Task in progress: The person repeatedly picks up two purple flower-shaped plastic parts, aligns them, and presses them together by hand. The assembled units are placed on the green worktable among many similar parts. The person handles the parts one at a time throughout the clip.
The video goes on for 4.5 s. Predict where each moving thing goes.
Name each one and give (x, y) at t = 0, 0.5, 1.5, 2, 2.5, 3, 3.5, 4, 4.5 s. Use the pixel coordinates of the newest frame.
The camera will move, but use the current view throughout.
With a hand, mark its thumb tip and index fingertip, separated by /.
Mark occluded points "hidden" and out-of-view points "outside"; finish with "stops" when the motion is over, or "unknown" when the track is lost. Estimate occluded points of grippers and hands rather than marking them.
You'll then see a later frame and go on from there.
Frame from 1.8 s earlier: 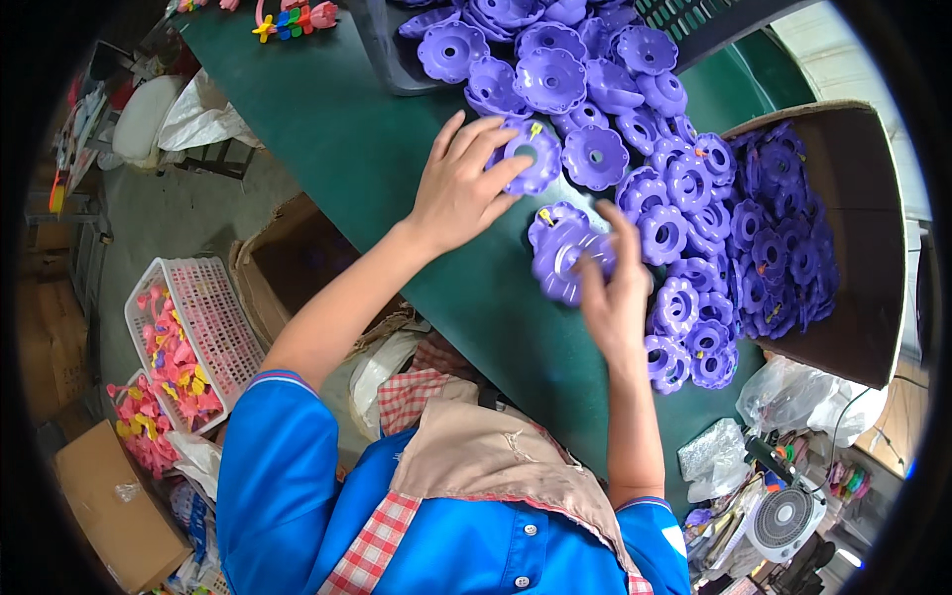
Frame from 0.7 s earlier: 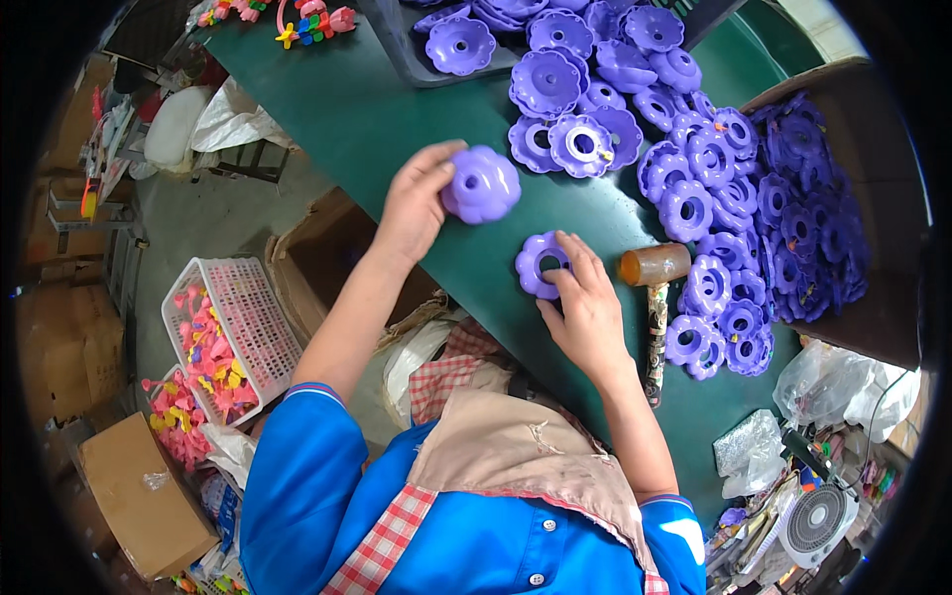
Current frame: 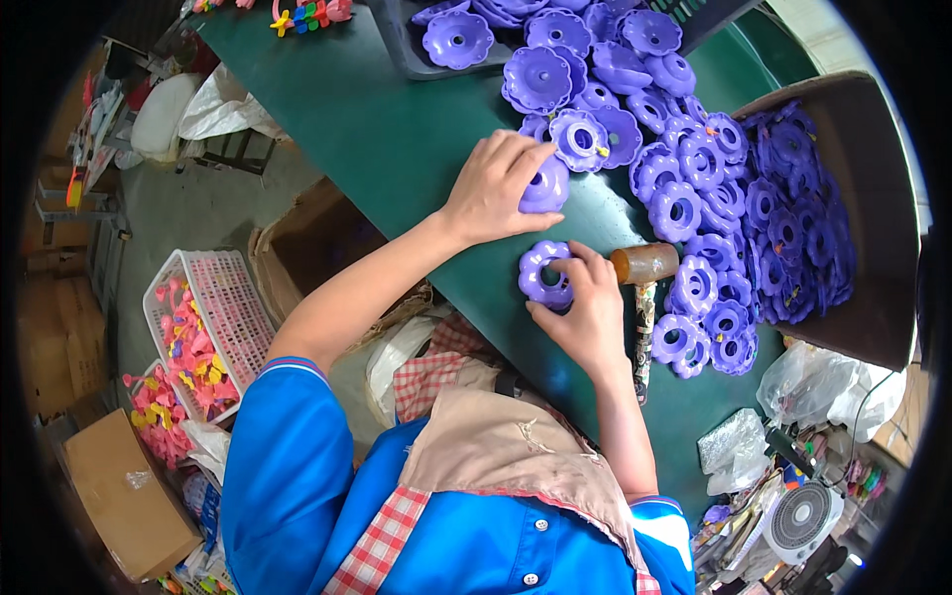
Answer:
mallet with amber head: (646, 287) (646, 287) (646, 287) (646, 287) (642, 286) (532, 275) (604, 257) stops
purple flower-shaped bowl: (541, 183) (494, 258) (515, 282) (515, 289) (501, 267) (495, 261) (374, 267) hidden hidden
purple flower-shaped ring: (547, 274) (586, 269) (577, 285) (532, 292) (503, 272) (497, 266) (374, 271) hidden hidden
purple flower-shaped bowl: hidden (526, 192) (526, 192) (526, 192) (526, 192) (526, 192) (526, 192) (462, 232) (482, 245)
purple flower-shaped ring: (579, 140) (579, 140) (579, 140) (579, 140) (579, 140) (579, 140) (579, 140) (553, 230) (565, 244)
left hand: (555, 210)/(548, 140) (459, 211)/(519, 220) (490, 240)/(539, 231) (507, 282)/(531, 232) (518, 298)/(521, 233) (516, 291)/(481, 226) (535, 245)/(513, 173) (423, 201)/(470, 190) (439, 195)/(503, 199)
right hand: (541, 302)/(560, 261) (626, 282)/(586, 237) (571, 344)/(593, 255) (512, 343)/(532, 270) (633, 316)/(661, 280) (563, 323)/(575, 283) (622, 214)/(627, 169) (556, 259)/(571, 201) (585, 273)/(575, 219)

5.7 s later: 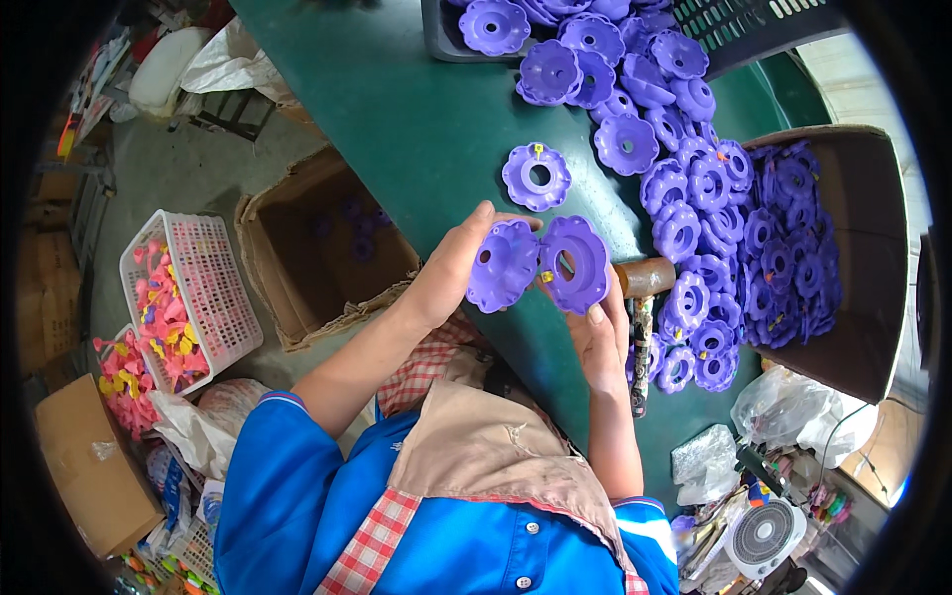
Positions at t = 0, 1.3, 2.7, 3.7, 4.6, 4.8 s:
purple flower-shaped bowl: (503, 265) (502, 245) hidden hidden hidden hidden
purple flower-shaped ring: (573, 265) (503, 252) hidden hidden hidden hidden
purple flower-shaped bowl: (549, 71) (549, 71) (559, 120) (517, 262) (522, 279) (523, 283)
purple flower-shaped ring: (535, 176) (535, 176) (566, 242) (612, 272) (588, 266) (559, 285)
left hand: (480, 197)/(537, 226) (507, 277)/(522, 210) (551, 101)/(553, 76) (477, 199)/(539, 219) (507, 211)/(556, 247) (516, 219)/(563, 248)
right hand: (586, 304)/(582, 242) (623, 328)/(653, 293) (558, 251)/(583, 214) (618, 310)/(604, 250) (586, 328)/(602, 250) (530, 343)/(570, 259)

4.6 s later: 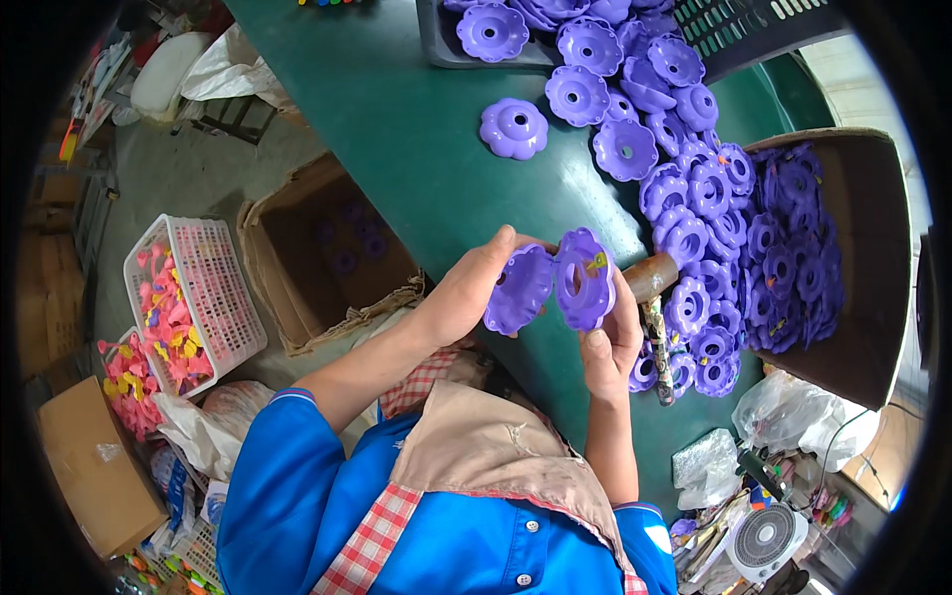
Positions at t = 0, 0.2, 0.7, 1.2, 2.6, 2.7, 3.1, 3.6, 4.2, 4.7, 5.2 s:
mallet with amber head: (652, 299) (652, 299) (652, 299) (649, 299) (641, 287) (641, 287) (641, 287) (641, 287) (641, 287) (672, 261) (625, 276)
purple flower-shaped bowl: (519, 289) (520, 293) (526, 296) (503, 223) (504, 288) (505, 288) (511, 291) (515, 297) (512, 257) (484, 239) (437, 232)
purple flower-shaped ring: (583, 278) (558, 296) (543, 299) (508, 228) (568, 297) (568, 298) (562, 299) (533, 300) (522, 262) (487, 244) (439, 238)
left hand: (505, 221)/(555, 255) (513, 229)/(562, 256) (557, 299)/(566, 254) (502, 252)/(511, 191) (469, 225)/(533, 253) (472, 225)/(534, 251) (488, 236)/(538, 251) (499, 260)/(539, 241) (532, 281)/(538, 208) (502, 271)/(471, 194) (458, 259)/(414, 193)
right hand: (583, 337)/(600, 258) (529, 351)/(568, 268) (513, 347)/(531, 294) (639, 325)/(664, 292) (576, 335)/(583, 258) (580, 336)/(583, 257) (562, 340)/(577, 262) (499, 350)/(543, 273) (548, 333)/(586, 267) (651, 322)/(672, 286) (633, 309)/(650, 283)

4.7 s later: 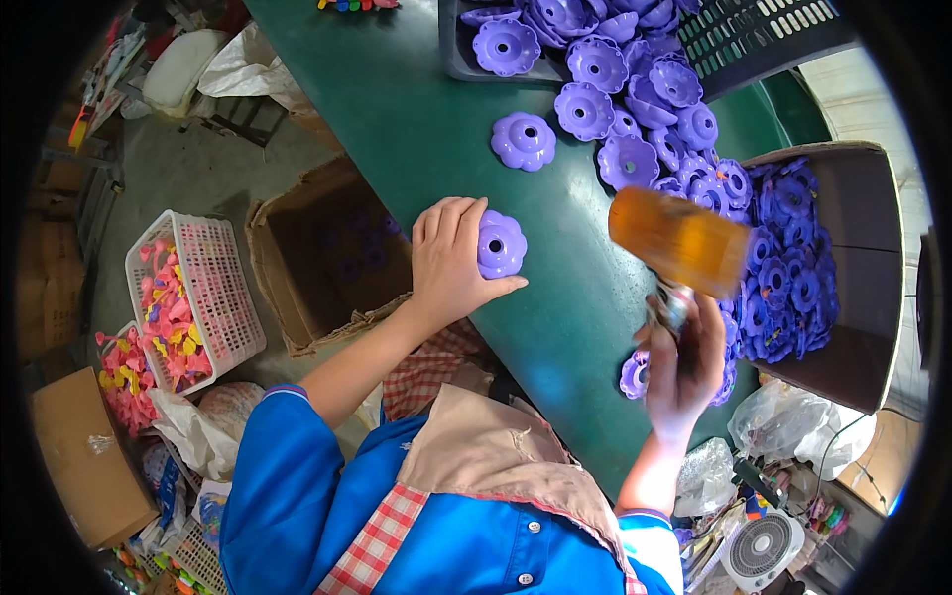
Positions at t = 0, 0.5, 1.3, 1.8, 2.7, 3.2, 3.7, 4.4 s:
mallet with amber head: (675, 271) (630, 286) (604, 300) (604, 300) (604, 300) (604, 300) (604, 300) (561, 264)
purple flower-shaped bowl: (497, 245) (451, 237) hidden hidden hidden hidden hidden hidden
purple flower-shaped ring: (498, 251) (452, 243) hidden hidden hidden hidden hidden hidden
purple flower-shaped bowl: (524, 141) (524, 141) (481, 221) (472, 238) (493, 269) (491, 272) (492, 266) (498, 250)
purple flower-shaped ring: hidden hidden (669, 228) (544, 228) (514, 272) (523, 280) (508, 268) (500, 256)
left hand: (511, 278)/(485, 202) (469, 265)/(431, 198) (454, 183)/(500, 187) (436, 188)/(489, 198) (469, 213)/(520, 218) (525, 329)/(519, 214) (531, 314)/(520, 218) (513, 283)/(488, 209)
right hand: (654, 329)/(675, 296) (635, 319)/(652, 294) (662, 234)/(671, 212) (549, 230)/(562, 206) (519, 303)/(523, 246) (516, 312)/(529, 253) (504, 337)/(509, 262) (558, 302)/(578, 268)

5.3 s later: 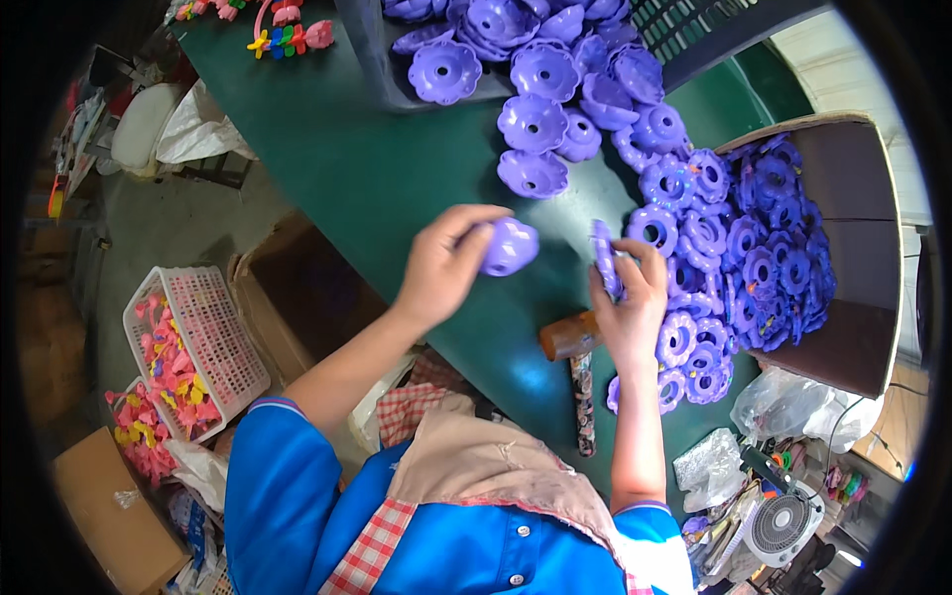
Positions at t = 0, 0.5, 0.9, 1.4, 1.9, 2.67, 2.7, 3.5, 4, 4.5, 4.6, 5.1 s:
mallet with amber head: (577, 357) (577, 357) (577, 357) (577, 357) (577, 357) (512, 297) (521, 290) (606, 304) stops
purple flower-shaped bowl: (506, 245) (463, 265) (470, 284) (483, 302) (482, 312) (472, 271) (472, 271) hidden hidden hidden hidden hidden
purple flower-shaped ring: (605, 260) (557, 271) (543, 296) (519, 310) (501, 314) (472, 280) (471, 280) hidden hidden hidden hidden hidden
purple flower-shaped bowl: (533, 173) (533, 173) (533, 173) (533, 173) (533, 173) (533, 173) (533, 173) (479, 199) (484, 266) (490, 287) (493, 293) (495, 312)
purple flower-shaped ring: (652, 234) (652, 234) (652, 234) (652, 234) (652, 234) (652, 234) (652, 234) (626, 237) (574, 285) (541, 297) (540, 297) (522, 306)
left hand: (490, 233)/(505, 211) (422, 222)/(474, 216) (420, 249)/(477, 229) (467, 291)/(493, 247) (511, 329)/(506, 268) (489, 301)/(453, 235) (489, 300)/(454, 235) (500, 222)/(495, 170) (444, 223)/(504, 227) (456, 259)/(499, 228) (464, 269)/(500, 234) (500, 328)/(507, 255)
right hand: (598, 275)/(607, 261) (563, 278)/(560, 251) (532, 311)/(545, 272) (506, 325)/(530, 274) (504, 361)/(515, 287) (530, 340)/(542, 305) (528, 331)/(541, 293) (639, 253)/(631, 231) (606, 294)/(578, 244) (550, 308)/(550, 259) (542, 311)/(549, 261) (474, 346)/(538, 266)

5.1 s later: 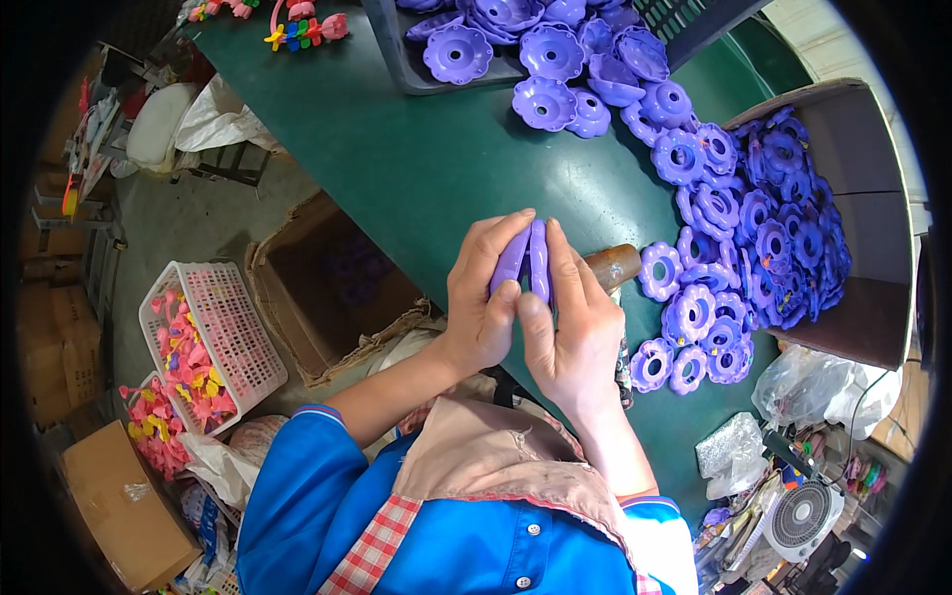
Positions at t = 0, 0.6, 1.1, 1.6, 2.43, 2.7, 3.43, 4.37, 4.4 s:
mallet with amber head: (614, 286) (612, 292) (568, 246) (643, 273) (643, 273) (643, 273) (643, 273) (607, 298) (540, 272)
purple flower-shaped bowl: (512, 262) (502, 241) (496, 238) (351, 257) hidden hidden hidden hidden hidden
purple flower-shaped ring: (538, 262) (504, 247) (498, 244) (351, 254) hidden hidden hidden hidden hidden
purple flower-shaped bowl: (544, 104) (544, 104) (544, 104) (551, 100) (500, 233) (506, 240) (516, 258) (502, 251) (501, 250)
purple flower-shaped ring: (678, 156) (678, 156) (678, 156) (681, 150) (589, 222) (582, 239) (540, 259) (501, 256) (500, 255)
left hand: (517, 283)/(522, 216) (517, 275)/(529, 214) (515, 268)/(480, 199) (564, 141)/(577, 100) (451, 188)/(512, 187) (455, 199)/(512, 188) (502, 241)/(525, 199) (521, 281)/(487, 212) (522, 279)/(488, 211)
right hand: (492, 304)/(553, 225) (600, 326)/(630, 291) (565, 292)/(584, 248) (671, 172)/(688, 146) (587, 245)/(602, 215) (566, 259)/(594, 225) (543, 292)/(545, 233) (592, 301)/(610, 259) (574, 298)/(589, 253)

